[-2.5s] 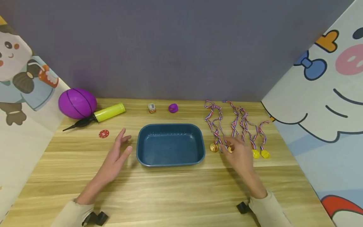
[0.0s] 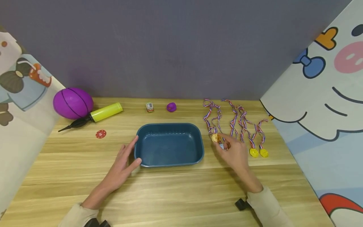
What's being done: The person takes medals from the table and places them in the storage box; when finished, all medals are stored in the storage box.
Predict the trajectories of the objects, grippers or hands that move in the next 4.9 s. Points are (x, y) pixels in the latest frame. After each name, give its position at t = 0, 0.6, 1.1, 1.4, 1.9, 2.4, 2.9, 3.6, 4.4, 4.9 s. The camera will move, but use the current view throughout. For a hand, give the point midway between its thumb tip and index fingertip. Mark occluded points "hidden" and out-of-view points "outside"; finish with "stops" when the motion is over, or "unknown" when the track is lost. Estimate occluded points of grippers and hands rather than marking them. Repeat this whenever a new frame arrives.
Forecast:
gold medal with striped ribbon: (216, 138) (220, 127) (222, 122) (223, 120) (228, 119) (213, 119) (213, 113) (213, 98) (170, 122) (160, 137)
right hand: (218, 139) (222, 128) (223, 122) (226, 121) (228, 118) (217, 120) (217, 113) (215, 97) (172, 122) (159, 139)

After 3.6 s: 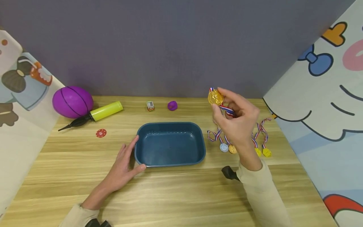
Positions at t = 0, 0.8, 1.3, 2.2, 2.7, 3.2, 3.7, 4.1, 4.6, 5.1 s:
gold medal with striped ribbon: (216, 98) (171, 122) (160, 137) (153, 152) (150, 157) stops
right hand: (218, 97) (173, 122) (160, 139) (151, 155) (149, 157) (153, 154) (168, 149) (185, 145) (206, 145) (221, 144)

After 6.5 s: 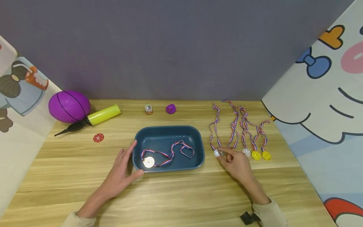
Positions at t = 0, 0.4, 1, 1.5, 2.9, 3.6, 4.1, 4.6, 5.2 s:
silver medal with striped ribbon: (217, 153) (217, 153) (218, 153) (221, 149) (219, 136) (213, 133) (216, 124) (218, 115) (205, 110)
right hand: (220, 154) (220, 155) (219, 155) (223, 150) (220, 136) (214, 133) (216, 124) (218, 115) (205, 107)

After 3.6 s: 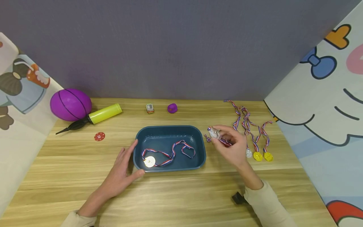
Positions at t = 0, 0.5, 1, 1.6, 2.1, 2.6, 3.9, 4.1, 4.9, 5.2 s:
silver medal with striped ribbon: (214, 133) (218, 124) (220, 116) (207, 110) (185, 117) (166, 138) (167, 146) (167, 154) stops
right hand: (216, 134) (218, 125) (220, 116) (207, 108) (184, 117) (164, 140) (165, 149) (165, 157) (169, 154) (179, 151)

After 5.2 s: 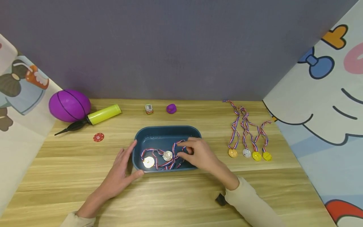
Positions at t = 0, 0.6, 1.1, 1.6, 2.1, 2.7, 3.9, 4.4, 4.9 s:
gold medal with striped ribbon: (233, 153) (233, 153) (233, 153) (233, 153) (233, 153) (233, 152) (235, 151) (241, 147) (241, 141)
right hand: (178, 151) (202, 149) (218, 151) (234, 151) (239, 153) (235, 156) (238, 153) (243, 149) (245, 142)

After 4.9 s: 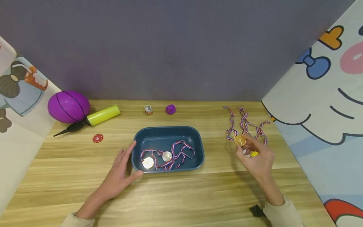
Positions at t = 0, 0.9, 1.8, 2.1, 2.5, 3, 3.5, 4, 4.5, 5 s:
gold medal with striped ribbon: (239, 141) (240, 137) (226, 135) (226, 131) (229, 122) (230, 112) (231, 103) (228, 91) (198, 97) (180, 119)
right hand: (244, 142) (242, 136) (229, 136) (229, 133) (232, 124) (233, 112) (234, 103) (231, 90) (200, 97) (181, 120)

